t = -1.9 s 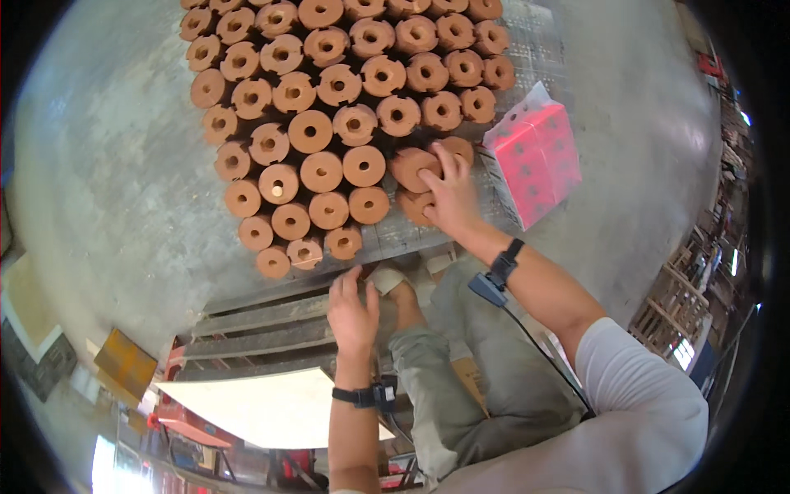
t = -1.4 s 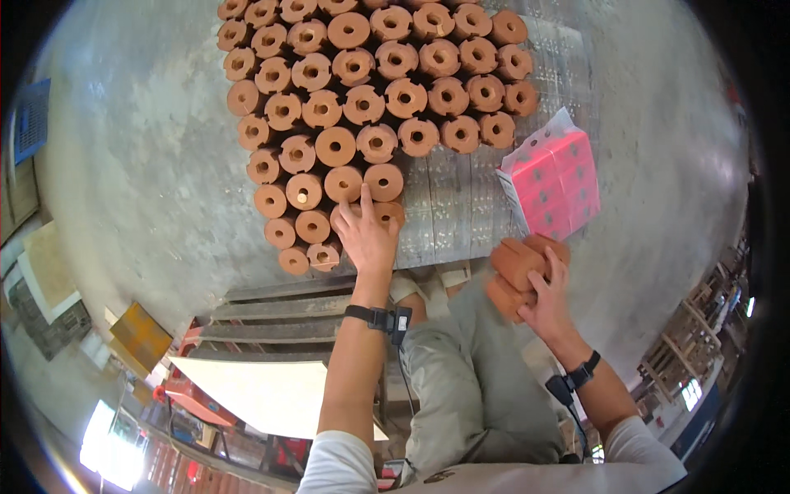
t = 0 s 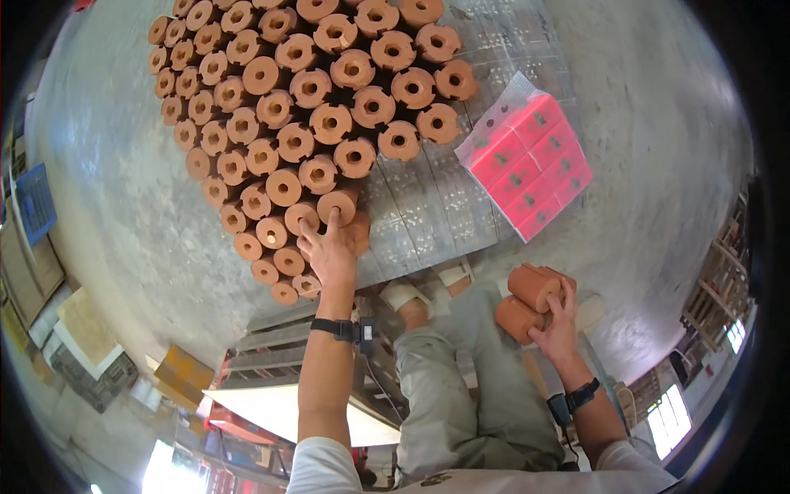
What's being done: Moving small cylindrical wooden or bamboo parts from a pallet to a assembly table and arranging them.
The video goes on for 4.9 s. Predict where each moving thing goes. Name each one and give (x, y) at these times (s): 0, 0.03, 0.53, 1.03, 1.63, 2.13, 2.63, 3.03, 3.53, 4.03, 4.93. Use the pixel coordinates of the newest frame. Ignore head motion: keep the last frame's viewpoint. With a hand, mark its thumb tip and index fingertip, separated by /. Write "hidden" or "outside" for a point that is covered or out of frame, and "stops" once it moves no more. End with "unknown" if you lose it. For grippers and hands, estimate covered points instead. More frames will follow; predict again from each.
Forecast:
bunch of brown cylinders: (533, 301) (533, 301) (528, 301) (545, 298) (569, 320) (526, 366) (432, 438) (389, 475) (377, 484) outside (385, 479)
bunch of brown cylinders: (328, 226) (329, 225) (327, 227) (328, 225) (304, 414) outside (481, 478) (490, 474) (485, 481) (480, 474) (485, 467)
left hand: (347, 242)/(335, 210) (346, 242)/(334, 211) (342, 240)/(332, 211) (344, 253)/(328, 221) (330, 451)/(298, 437) outside (500, 481)/(475, 489) (504, 478)/(485, 482) (492, 485)/(482, 487) (482, 479)/(474, 480) (483, 471)/(479, 472)
right hand: (535, 330)/(547, 300) (535, 330)/(546, 299) (530, 328)/(544, 297) (546, 326)/(562, 294) (569, 347)/(580, 315) (551, 372)/(525, 368) (468, 433)/(414, 442) (403, 474)/(383, 477) (383, 483)/(376, 485) outside (392, 479)/(395, 478)

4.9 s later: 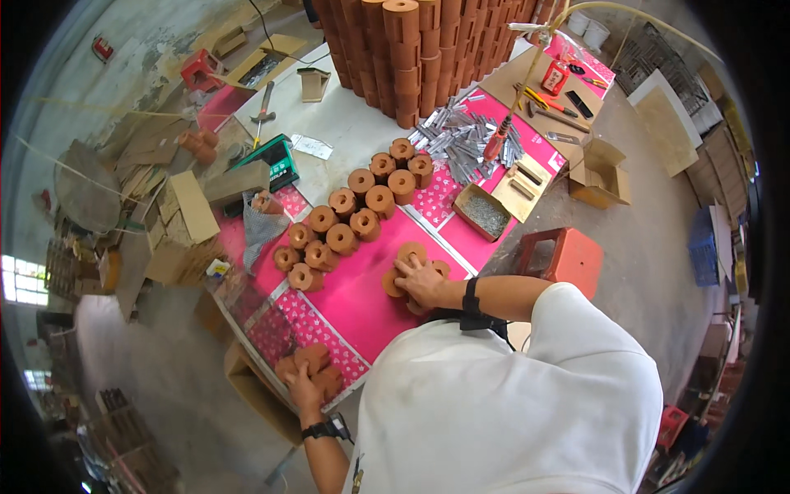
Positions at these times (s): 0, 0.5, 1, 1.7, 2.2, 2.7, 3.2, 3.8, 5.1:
bunch of brown cylinders: (309, 373) (309, 372) (308, 372) (308, 374) (309, 374) (309, 373) (309, 372) (279, 325) (266, 289)
left hand: (316, 381)/(304, 361) (315, 384)/(302, 364) (312, 379)/(302, 363) (317, 383)/(305, 364) (318, 385)/(304, 364) (315, 383)/(307, 364) (322, 381)/(308, 360) (295, 331)/(277, 310) (283, 289)/(267, 272)

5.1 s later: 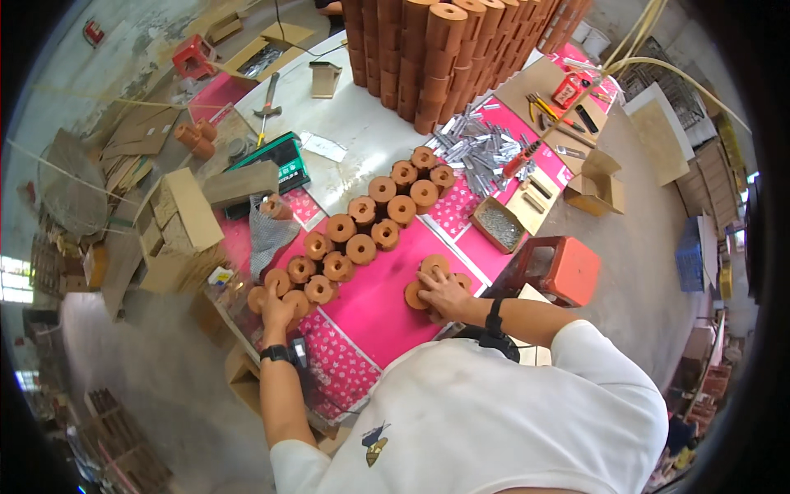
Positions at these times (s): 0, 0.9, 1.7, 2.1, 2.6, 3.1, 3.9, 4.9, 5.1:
bunch of brown cylinders: (436, 288) (421, 159) (422, 161) (420, 161) (422, 164) (383, 205) (268, 322) (274, 327) (272, 329)
left hand: (294, 298)/(274, 280) (344, 407)/(327, 408) (385, 409)/(374, 407) (380, 413)/(374, 412) (344, 396)/(334, 393) (325, 374)/(312, 373) (252, 338)/(250, 326) (259, 328)/(256, 323) (258, 331)/(254, 323)
right hand: (438, 311)/(425, 296) (427, 168)/(413, 154) (428, 178)/(411, 159) (422, 170)/(407, 155) (427, 178)/(411, 161) (398, 211)/(378, 193) (272, 328)/(259, 312) (277, 315)/(262, 285) (277, 317)/(261, 287)

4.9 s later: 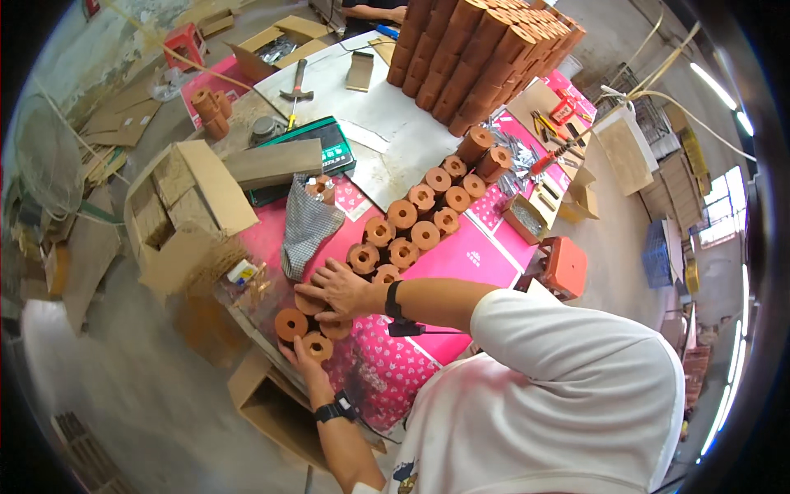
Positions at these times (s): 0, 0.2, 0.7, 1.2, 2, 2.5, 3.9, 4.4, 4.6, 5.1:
left hand: (294, 337)/(281, 333) (293, 340)/(279, 334) (307, 307)/(280, 292) (318, 315)/(288, 298) (500, 401)/(498, 402) (486, 397)/(482, 399) (518, 413)/(513, 405) (544, 411)/(542, 402) (533, 413)/(533, 401) (523, 405)/(532, 391)
right hand: (319, 318)/(299, 283) (319, 321)/(298, 286) (402, 329)/(393, 321) (396, 325)/(394, 318) (430, 368)/(423, 360) (414, 447)/(406, 442) (482, 484)/(479, 483) (528, 490)/(525, 490) outside outside

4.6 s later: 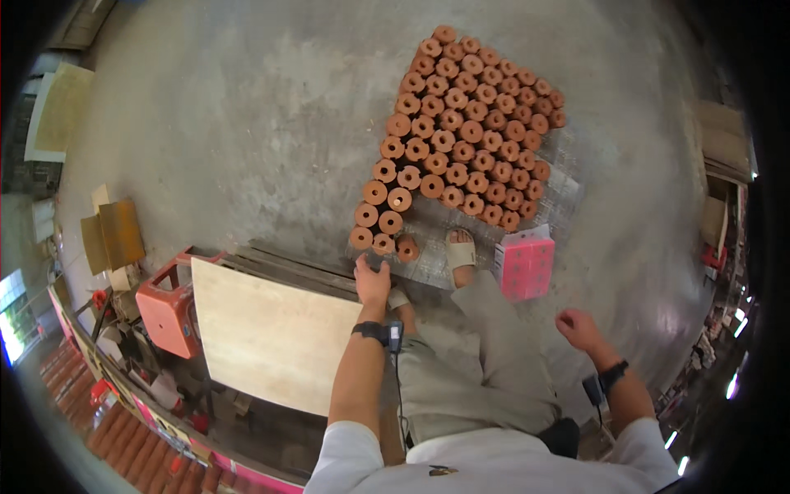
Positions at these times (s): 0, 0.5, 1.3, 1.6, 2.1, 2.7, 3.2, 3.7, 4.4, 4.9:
bunch of brown cylinders: (375, 230) (373, 230) (356, 237) (360, 235) (354, 237) (359, 236) (365, 234) (373, 238) stops
left hand: (384, 263)/(363, 255) (382, 234)/(354, 225) (361, 240)/(336, 237) (365, 238)/(341, 230) (361, 237)/(336, 235) (349, 224)/(335, 246) (372, 235)/(345, 236) (377, 251)/(355, 236) (391, 245)/(364, 236) (389, 247)/(361, 238)
right hand: (558, 324)/(560, 321) (570, 383)/(569, 387) (535, 353)/(532, 356) (525, 352)/(523, 355) (530, 315)/(529, 316) (519, 331)/(519, 333) (516, 335)/(515, 337) (516, 332)/(515, 333) (511, 329)/(511, 329) (513, 327)/(512, 326)

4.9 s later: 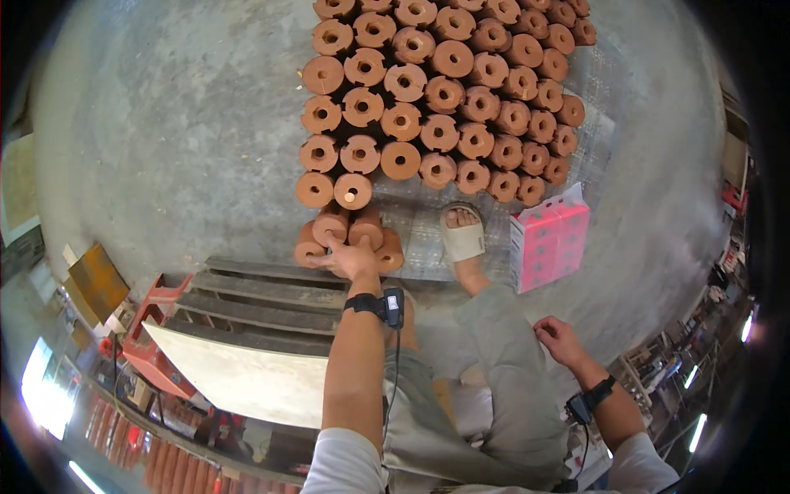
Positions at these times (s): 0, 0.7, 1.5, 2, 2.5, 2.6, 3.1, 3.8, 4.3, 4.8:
bunch of brown cylinders: (338, 241) (336, 242) (327, 248) (264, 384) (270, 381) (270, 380) (265, 388) (260, 387) (266, 387) (268, 388)
notched brown cylinder: (504, 185) (504, 185) (504, 185) (504, 185) (504, 185) (504, 185) (504, 185) (505, 213) (509, 217) (498, 194)
left hand: (365, 240)/(327, 235) (359, 241)/(320, 233) (321, 264)/(301, 251) (285, 404)/(243, 386) (279, 392)/(258, 385) (277, 392)/(258, 387) (278, 406)/(258, 394) (264, 407)/(239, 389) (278, 406)/(244, 389) (283, 400)/(255, 385)
right hand: (537, 333)/(536, 330) (534, 330)/(533, 328) (530, 328)/(530, 326) (492, 309)/(494, 300) (519, 273)/(522, 260) (527, 253)/(534, 231) (528, 198)/(536, 169) (525, 248)/(523, 230) (509, 235)/(530, 209) (504, 187)/(503, 202)

